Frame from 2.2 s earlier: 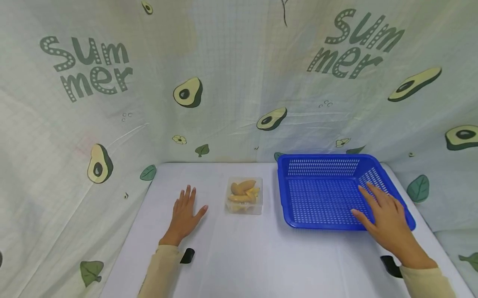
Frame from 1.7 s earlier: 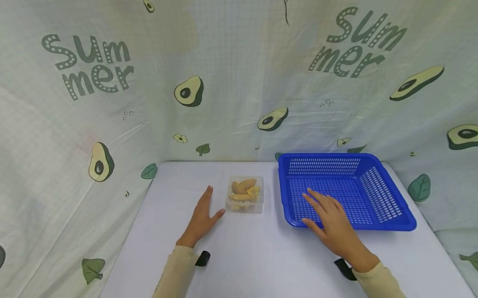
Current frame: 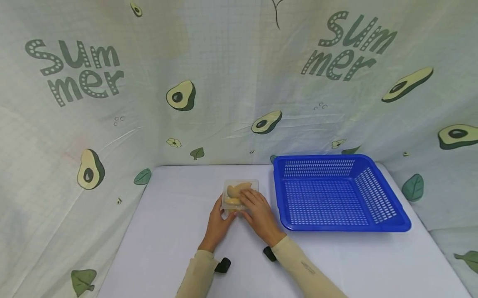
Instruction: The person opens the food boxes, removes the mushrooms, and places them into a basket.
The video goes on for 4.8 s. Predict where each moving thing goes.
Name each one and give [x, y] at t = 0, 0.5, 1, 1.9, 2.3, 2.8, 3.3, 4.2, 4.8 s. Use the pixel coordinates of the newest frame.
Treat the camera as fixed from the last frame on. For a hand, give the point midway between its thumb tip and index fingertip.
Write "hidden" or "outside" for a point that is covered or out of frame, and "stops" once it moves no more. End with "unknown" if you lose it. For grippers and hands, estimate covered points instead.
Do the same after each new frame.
right hand: [240, 206] [237, 206] [237, 207] [238, 207] [238, 207] [238, 203] [239, 191] [253, 170] [250, 169]

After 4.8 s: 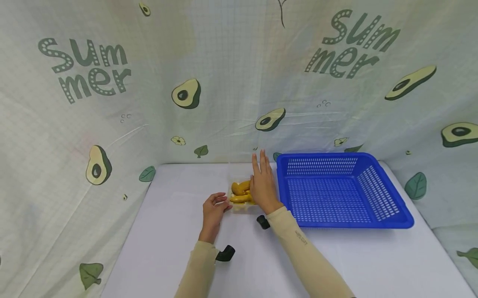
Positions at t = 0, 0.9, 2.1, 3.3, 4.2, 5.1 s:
brown round-capped mushroom: [243, 198] [243, 198] [244, 196] [288, 175] [306, 168] [307, 204]
right hand: [254, 166] [256, 177] [250, 191] [295, 169] [313, 160] [297, 167]

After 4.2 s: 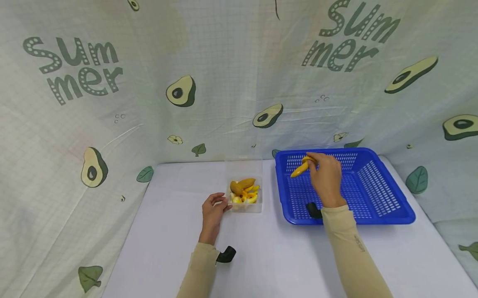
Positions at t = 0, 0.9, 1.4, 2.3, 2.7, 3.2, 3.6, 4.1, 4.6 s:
brown round-capped mushroom: [304, 166] [306, 205] stops
right hand: [312, 157] [295, 164] [267, 177] [246, 188] [246, 189] [244, 191] [244, 191] [242, 190] [236, 191]

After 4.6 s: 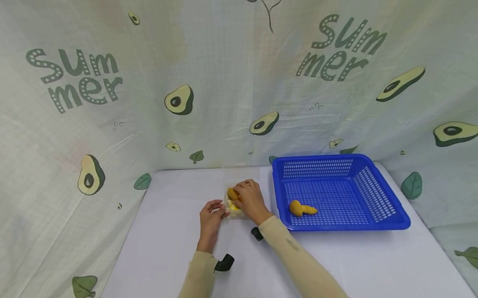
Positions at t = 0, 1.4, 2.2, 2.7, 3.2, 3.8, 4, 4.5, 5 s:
brown round-capped mushroom: [236, 193] [259, 178] [300, 173] [309, 175] [305, 184] [313, 191] stops
right hand: [233, 197] [258, 182] [302, 176] [310, 177] [310, 177] [284, 184] [269, 190] [244, 202] [242, 206]

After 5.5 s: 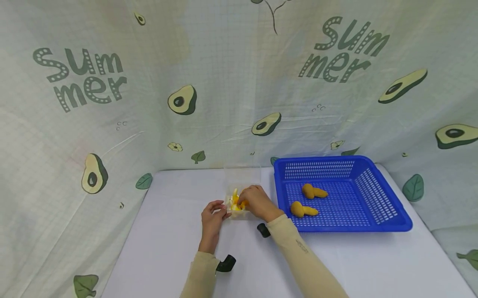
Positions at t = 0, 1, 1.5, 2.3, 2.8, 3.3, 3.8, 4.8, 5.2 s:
yellow trumpet-shaped mushroom: hidden [243, 204] [246, 202] [263, 190] [283, 187] [298, 184] [303, 184] [295, 192] [292, 195]
right hand: [241, 209] [240, 208] [243, 199] [263, 186] [284, 182] [300, 180] [306, 180] [263, 196] [241, 206]

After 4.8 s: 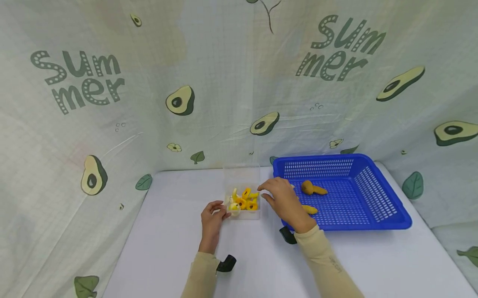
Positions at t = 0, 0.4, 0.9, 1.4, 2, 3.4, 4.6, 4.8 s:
yellow trumpet-shaped mushroom: [235, 207] [235, 207] [233, 206] [234, 204] [251, 183] [302, 174] [302, 201] [321, 203]
right hand: [262, 195] [240, 206] [234, 208] [234, 204] [257, 186] [312, 178] [315, 183] [312, 183]

